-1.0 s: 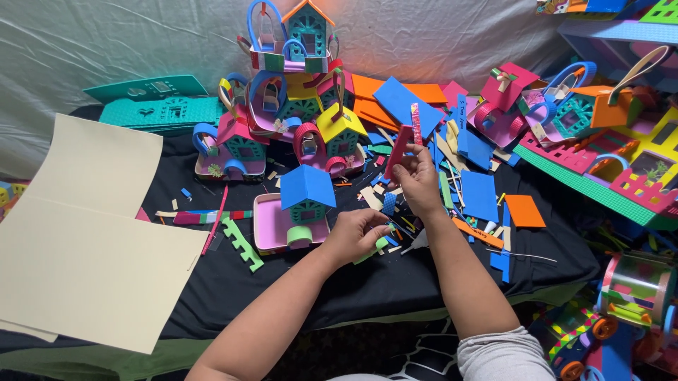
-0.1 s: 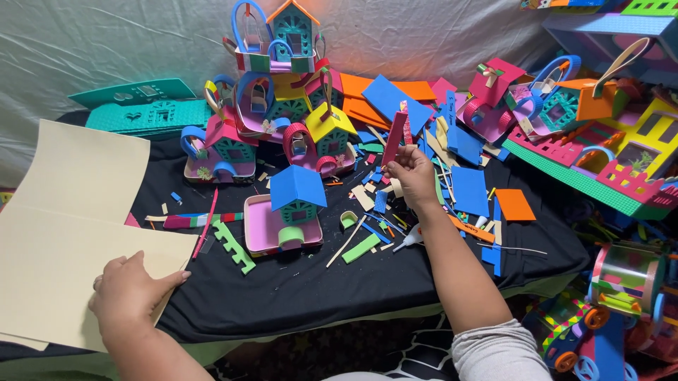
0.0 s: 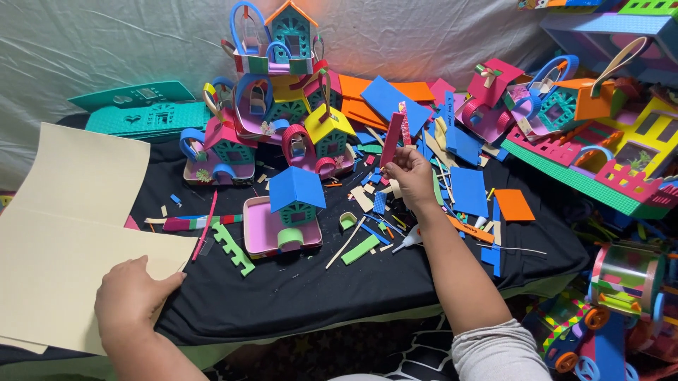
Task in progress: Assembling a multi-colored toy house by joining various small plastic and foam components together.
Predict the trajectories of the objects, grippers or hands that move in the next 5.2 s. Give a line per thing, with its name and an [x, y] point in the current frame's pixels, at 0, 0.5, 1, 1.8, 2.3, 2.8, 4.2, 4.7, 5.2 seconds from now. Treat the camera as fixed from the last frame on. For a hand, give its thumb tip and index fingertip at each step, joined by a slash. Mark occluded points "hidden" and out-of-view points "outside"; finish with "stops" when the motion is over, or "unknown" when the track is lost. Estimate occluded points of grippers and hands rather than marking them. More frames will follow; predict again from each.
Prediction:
red foam strip: [391, 142] [391, 141] [399, 137] [395, 140] [406, 136] [404, 138] [391, 142] [390, 142] [388, 136]
large cream foam sheet: [80, 282] [75, 269] [95, 264] [99, 263] [112, 278] stops
left hand: [182, 271]/[141, 258] [178, 244]/[176, 253] [121, 267]/[85, 268] [211, 283]/[160, 260] [226, 259]/[210, 273] [219, 249]/[211, 265] stops

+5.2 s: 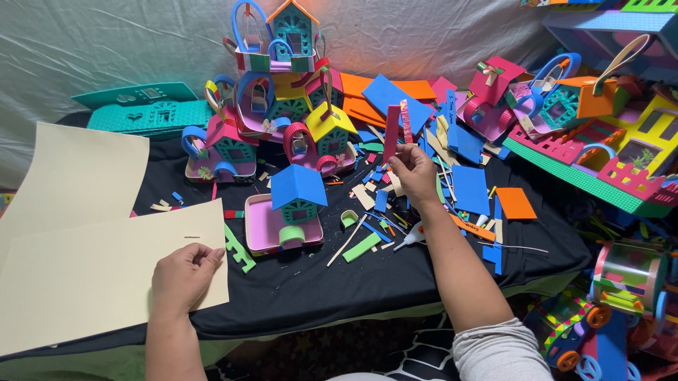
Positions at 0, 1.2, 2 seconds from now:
red foam strip: [391, 133] [412, 122] [406, 123]
right hand: [388, 159]/[391, 148] [405, 148]/[423, 134] [401, 149]/[422, 133]

